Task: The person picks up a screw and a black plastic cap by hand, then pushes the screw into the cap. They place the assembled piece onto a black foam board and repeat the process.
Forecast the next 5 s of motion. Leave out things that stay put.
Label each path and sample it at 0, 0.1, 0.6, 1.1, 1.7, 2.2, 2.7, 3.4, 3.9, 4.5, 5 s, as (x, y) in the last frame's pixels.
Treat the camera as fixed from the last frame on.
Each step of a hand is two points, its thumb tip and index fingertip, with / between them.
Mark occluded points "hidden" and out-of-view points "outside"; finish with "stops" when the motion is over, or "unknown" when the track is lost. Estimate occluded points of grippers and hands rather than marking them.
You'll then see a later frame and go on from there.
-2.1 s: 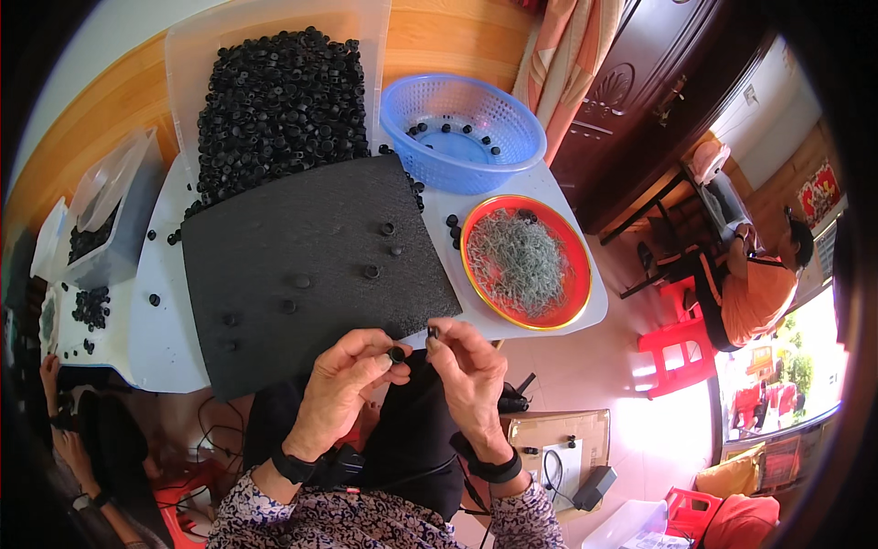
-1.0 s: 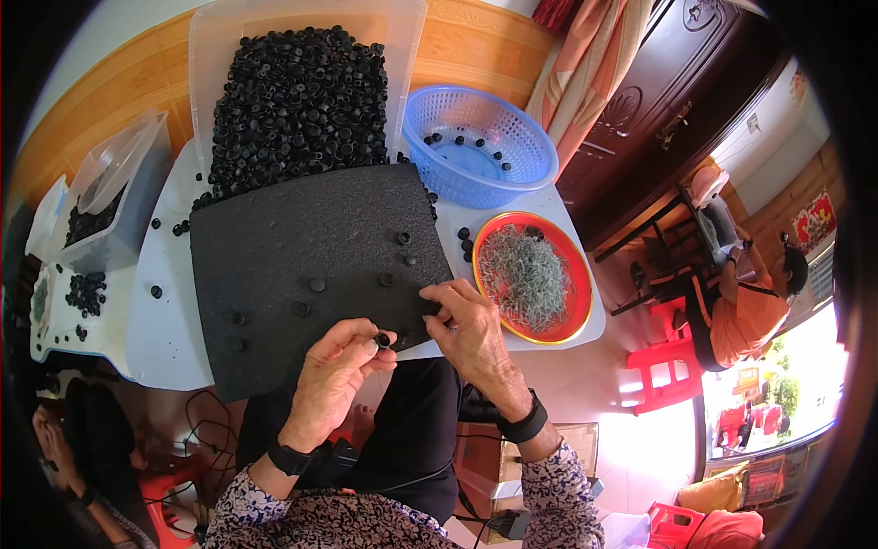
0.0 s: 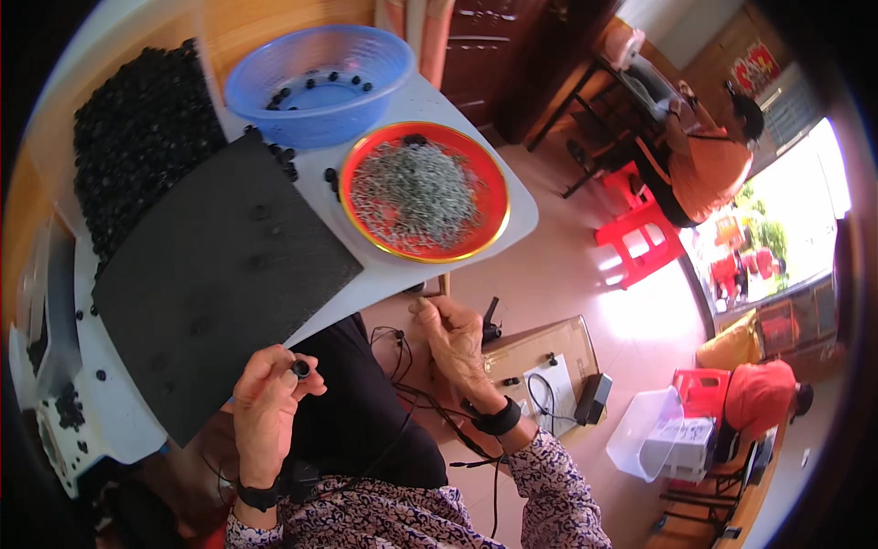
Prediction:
black plastic cap: (300, 368) (308, 371) (303, 392) (261, 399) (263, 408) (306, 403) (304, 404) (287, 398) (281, 385) (263, 369) (241, 358)
thin metal screw: (418, 302) (420, 316) (405, 329) (391, 340) (384, 335) (372, 341) hidden hidden hidden hidden hidden
left hand: (288, 375)/(293, 356) (296, 376)/(301, 357) (294, 398)/(293, 377) (256, 403)/(254, 388) (256, 415)/(257, 396) (295, 411)/(297, 388) (287, 408)/(290, 373) (274, 404)/(272, 373) (267, 391)/(275, 373) (249, 381)/(256, 356) (232, 367)/(237, 346)
right hand: (416, 303)/(413, 310) (423, 316)/(418, 321) (424, 327)/(413, 340) (395, 337)/(397, 341) (387, 335)/(388, 334) (378, 346)/(375, 342) (319, 420)/(301, 383) (298, 412)/(281, 384) (288, 401)/(272, 370) (265, 384)/(249, 353) (255, 363)/(238, 347)

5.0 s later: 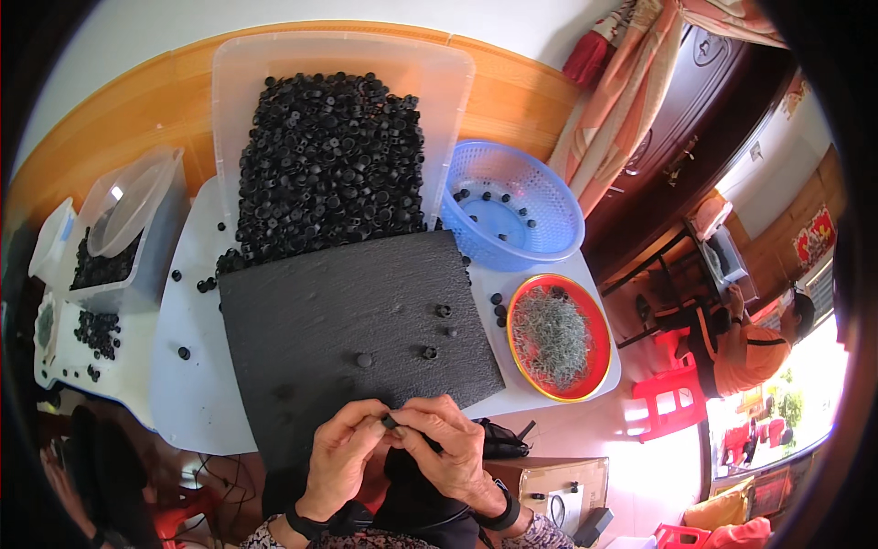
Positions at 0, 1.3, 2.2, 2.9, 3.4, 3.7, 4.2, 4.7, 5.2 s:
black plastic cap: (390, 423) (379, 405) (400, 419) (401, 416) (411, 418) stops
left hand: (378, 426)/(388, 411) (377, 415)/(386, 396) (394, 429)/(407, 412) (396, 423)/(407, 411) (404, 427)/(417, 412) stops
right hand: (399, 431)/(397, 415) (392, 413)/(385, 398) (346, 271)/(344, 263) (326, 230)/(314, 210) (312, 219)/(294, 206) (328, 212)/(317, 206) (317, 227)/(304, 212) (291, 223)/(286, 204) (304, 228)/(297, 215)

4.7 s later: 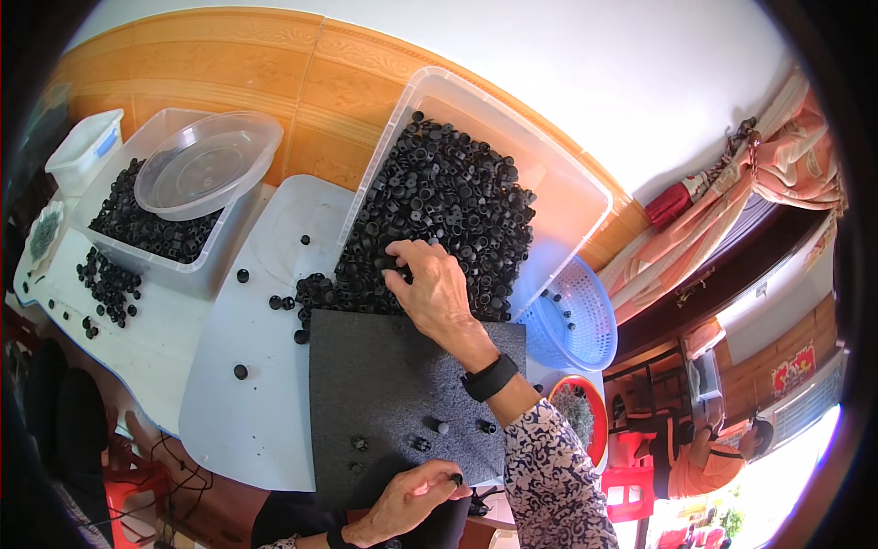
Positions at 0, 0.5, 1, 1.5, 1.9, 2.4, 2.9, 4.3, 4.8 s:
black plastic cap: (456, 479) (455, 478) (446, 476) (437, 476) (437, 467) (449, 470) (452, 473) (461, 483) (461, 481)
small black plastic insert: hidden (406, 276) (449, 329) (469, 418) (471, 421) stops
left hand: (450, 486)/(460, 475) (449, 487)/(459, 473) (442, 480)/(452, 472) (429, 480)/(442, 472) (425, 472)/(438, 463) (441, 471)/(452, 462) (445, 475)/(456, 467) (453, 485)/(465, 477) (453, 483)/(465, 475)
right hand: (394, 272)/(394, 251) (400, 281)/(398, 264) (458, 335)/(456, 324) (471, 428)/(468, 413) (474, 429)/(474, 412) (519, 442)/(521, 434) (542, 428)/(538, 427) (479, 478)/(479, 473) (475, 482)/(472, 476)

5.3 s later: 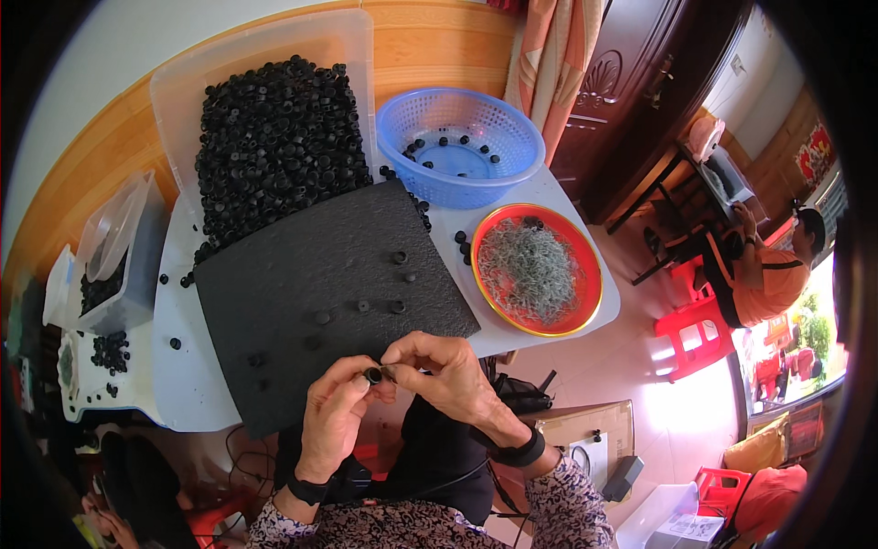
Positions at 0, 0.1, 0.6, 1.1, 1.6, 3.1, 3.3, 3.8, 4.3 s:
black plastic cap: (373, 375) (374, 374) (371, 385) (363, 388) (363, 383) (343, 375) stops
thin metal screw: (384, 368) (383, 370) (388, 374) (381, 382) (377, 381) (358, 376) (361, 375) hidden hidden
left hand: (361, 379)/(377, 366) (360, 380)/(378, 365) (363, 390)/(376, 373) (355, 397)/(363, 373) (353, 390)/(364, 369) (337, 386)/(338, 359) (343, 385)/(342, 359) (343, 380)/(342, 360) (344, 378)/(343, 360)
right hand: (392, 371)/(388, 363) (393, 374)/(387, 365) (398, 374)/(385, 362) (390, 382)/(381, 374) (389, 390)/(384, 380) (373, 382)/(367, 369) (372, 381)/(370, 369) stops

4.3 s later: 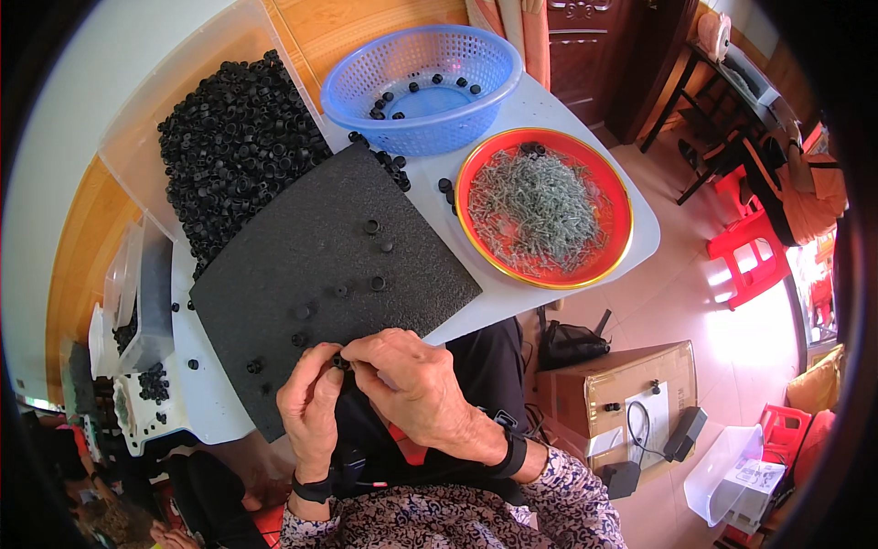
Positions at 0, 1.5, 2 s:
left hand: (337, 371)/(336, 351) (348, 367)/(354, 346) (349, 371)/(360, 344)

